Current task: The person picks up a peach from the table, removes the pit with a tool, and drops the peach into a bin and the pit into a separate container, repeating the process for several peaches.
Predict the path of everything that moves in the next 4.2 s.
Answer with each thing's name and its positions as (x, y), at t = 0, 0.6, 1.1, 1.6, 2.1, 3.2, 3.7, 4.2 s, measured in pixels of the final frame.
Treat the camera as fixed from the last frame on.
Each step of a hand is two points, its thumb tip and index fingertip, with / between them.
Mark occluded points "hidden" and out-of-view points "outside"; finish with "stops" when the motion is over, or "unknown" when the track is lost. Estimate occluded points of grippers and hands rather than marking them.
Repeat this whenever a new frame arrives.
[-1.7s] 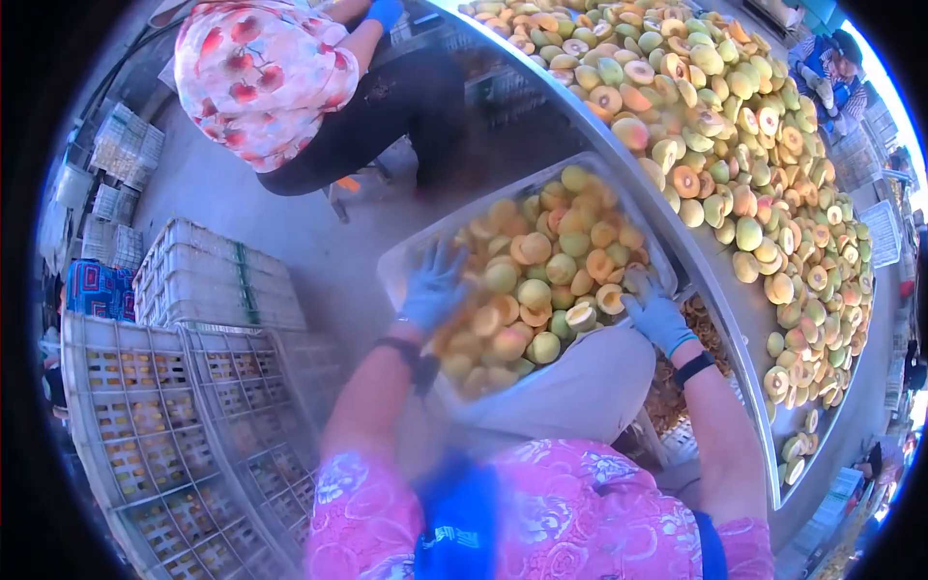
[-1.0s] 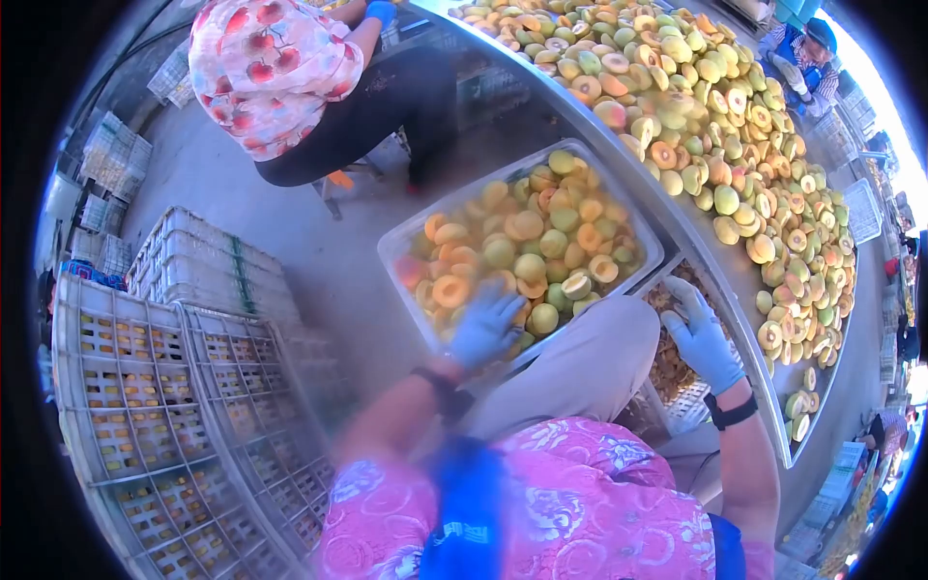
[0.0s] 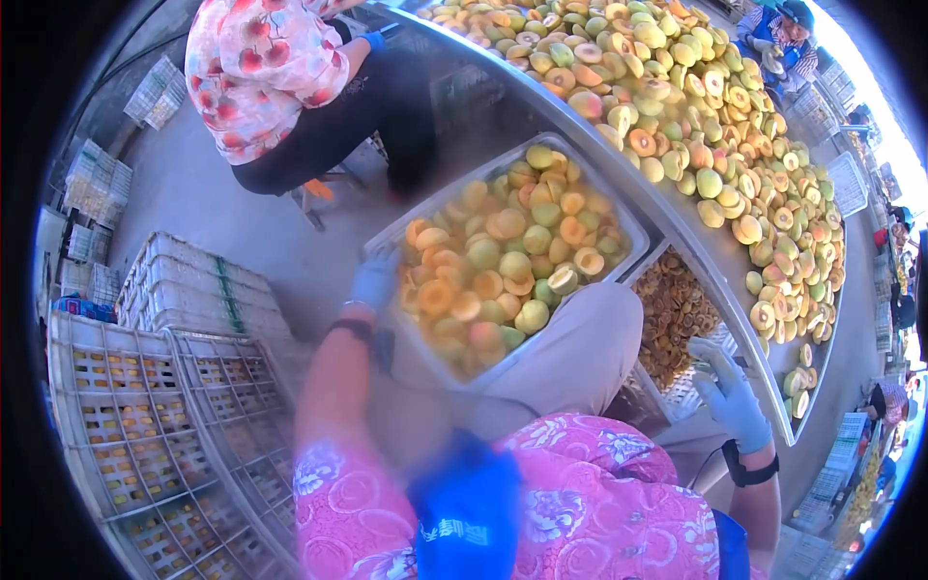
left hand: (396, 273)/(401, 248) (562, 294)/(579, 276) (529, 274)/(531, 256) (439, 256)/(441, 234) (510, 236)/(504, 201) (465, 277)/(453, 241) (502, 346)/(502, 308) (620, 238)/(631, 212)
right hand: (700, 381)/(695, 352) (686, 360)/(682, 335) (727, 380)/(730, 358) (729, 393)/(738, 373) (729, 391)/(737, 375) (646, 345)/(653, 336) (663, 344)/(664, 342) (644, 352)/(646, 338)

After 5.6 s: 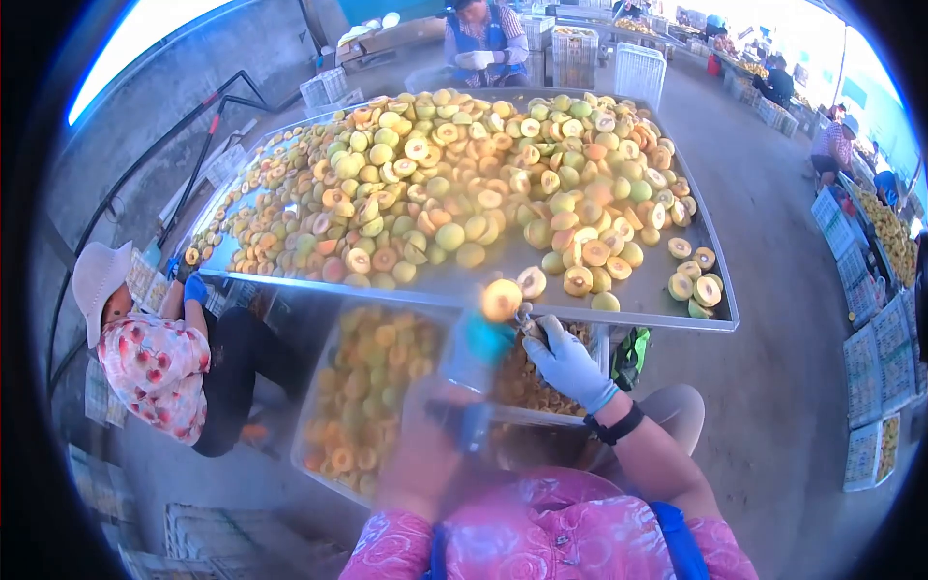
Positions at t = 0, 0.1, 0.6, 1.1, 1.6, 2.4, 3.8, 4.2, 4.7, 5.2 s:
metal pitting tool: (528, 323) (523, 330) (503, 357) (500, 392) (505, 398) (495, 350) (552, 331) (550, 336) (543, 345) (531, 353)
yellow-orange peach half: (500, 300) (503, 314) (494, 338) (492, 369) (507, 380) hidden hidden hidden hidden hidden
yellow-orange peach half: (532, 281) (532, 281) (532, 281) (532, 281) (532, 281) (532, 281) (532, 319) (538, 326) (532, 333) (530, 337)
left hand: (474, 289)/(498, 278) (481, 307)/(505, 294) (464, 330)/(497, 326) (461, 337)/(504, 358) (479, 340)/(519, 368) (357, 359)/(344, 343) (526, 309)/(535, 303) (532, 315)/(543, 306) (511, 311)/(536, 320) (509, 302)/(540, 325)
right hand: (531, 346)/(536, 332) (524, 349)/(530, 333) (502, 385)/(510, 350) (495, 421)/(488, 396) (522, 399)/(509, 416) (507, 353)/(497, 368) (551, 344)/(545, 339) (549, 349)/(552, 343) (542, 358)/(541, 342) (533, 369)/(524, 359)

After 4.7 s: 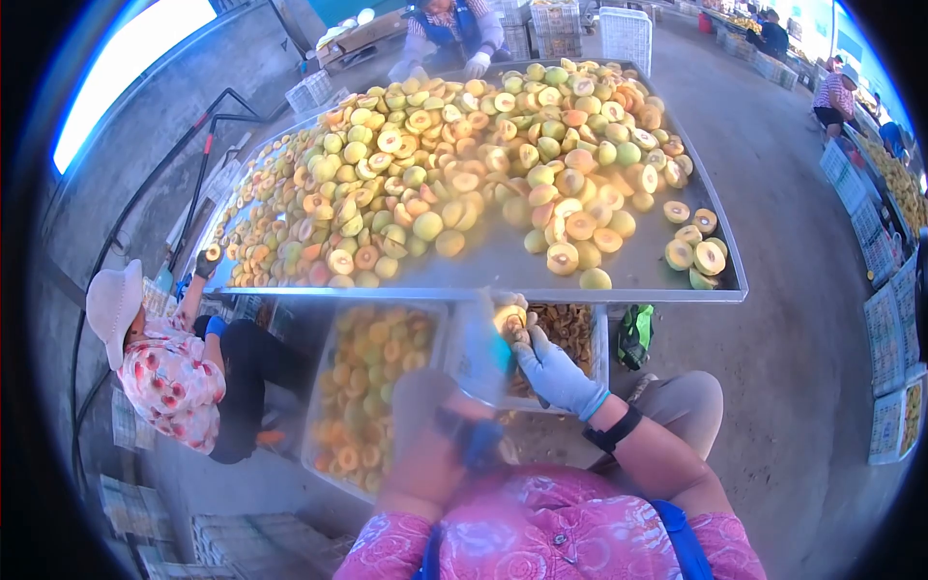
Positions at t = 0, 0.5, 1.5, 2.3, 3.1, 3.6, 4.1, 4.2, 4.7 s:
metal pitting tool: (521, 333) (508, 342) (498, 364) (497, 380) (526, 360) (528, 365) (527, 334) (543, 324) (601, 286)
yellow-orange peach half: (509, 320) (504, 326) (497, 345) (495, 363) hidden hidden hidden hidden hidden
left hand: (482, 300)/(511, 307) (474, 291)/(513, 312) (467, 314)/(505, 336) (472, 321)/(507, 358) (373, 441)/(369, 428) (386, 494)/(385, 482) (385, 457)/(382, 442) (394, 399)/(386, 378) (573, 264)/(559, 229)
right hand: (519, 348)/(520, 329) (510, 359)/(503, 349) (498, 367)/(497, 375) (514, 378)/(505, 402) (528, 361)/(527, 378) (529, 366)/(529, 382) (534, 341)/(530, 357) (548, 333)/(542, 349) (604, 300)/(589, 313)

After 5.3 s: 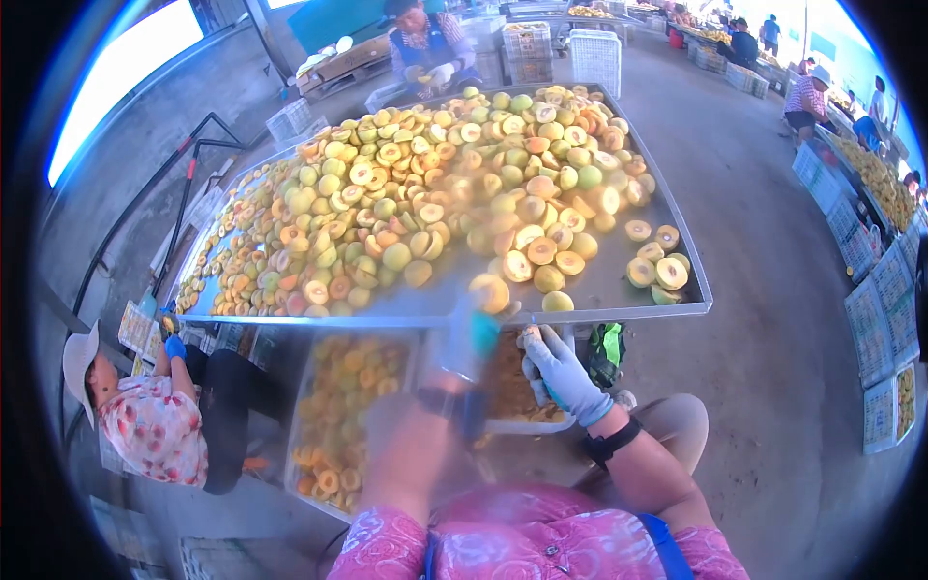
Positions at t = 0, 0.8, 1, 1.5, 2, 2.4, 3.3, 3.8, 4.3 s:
metal pitting tool: (529, 332) (512, 339) (506, 347) (498, 353) (492, 358) (491, 367) (468, 394) (449, 388) (454, 379)
yellow peach half: (489, 293) (498, 329) (493, 334) (492, 340) (488, 346) (488, 346) (478, 378) (405, 358) hidden
left hand: (485, 293)/(492, 282) (478, 314)/(498, 307) (475, 321)/(493, 315) (462, 315)/(490, 323) (457, 319)/(489, 327) (461, 327)/(485, 335) (456, 342)/(483, 376) (378, 334)/(405, 344) (393, 350)/(390, 339)
right hand: (533, 337)/(526, 345) (507, 356)/(504, 338) (501, 362)/(498, 353) (495, 367)/(489, 364) (491, 369)/(486, 376) (485, 370)/(480, 377) (477, 393)/(469, 414) (464, 388)/(455, 408) (463, 381)/(457, 399)

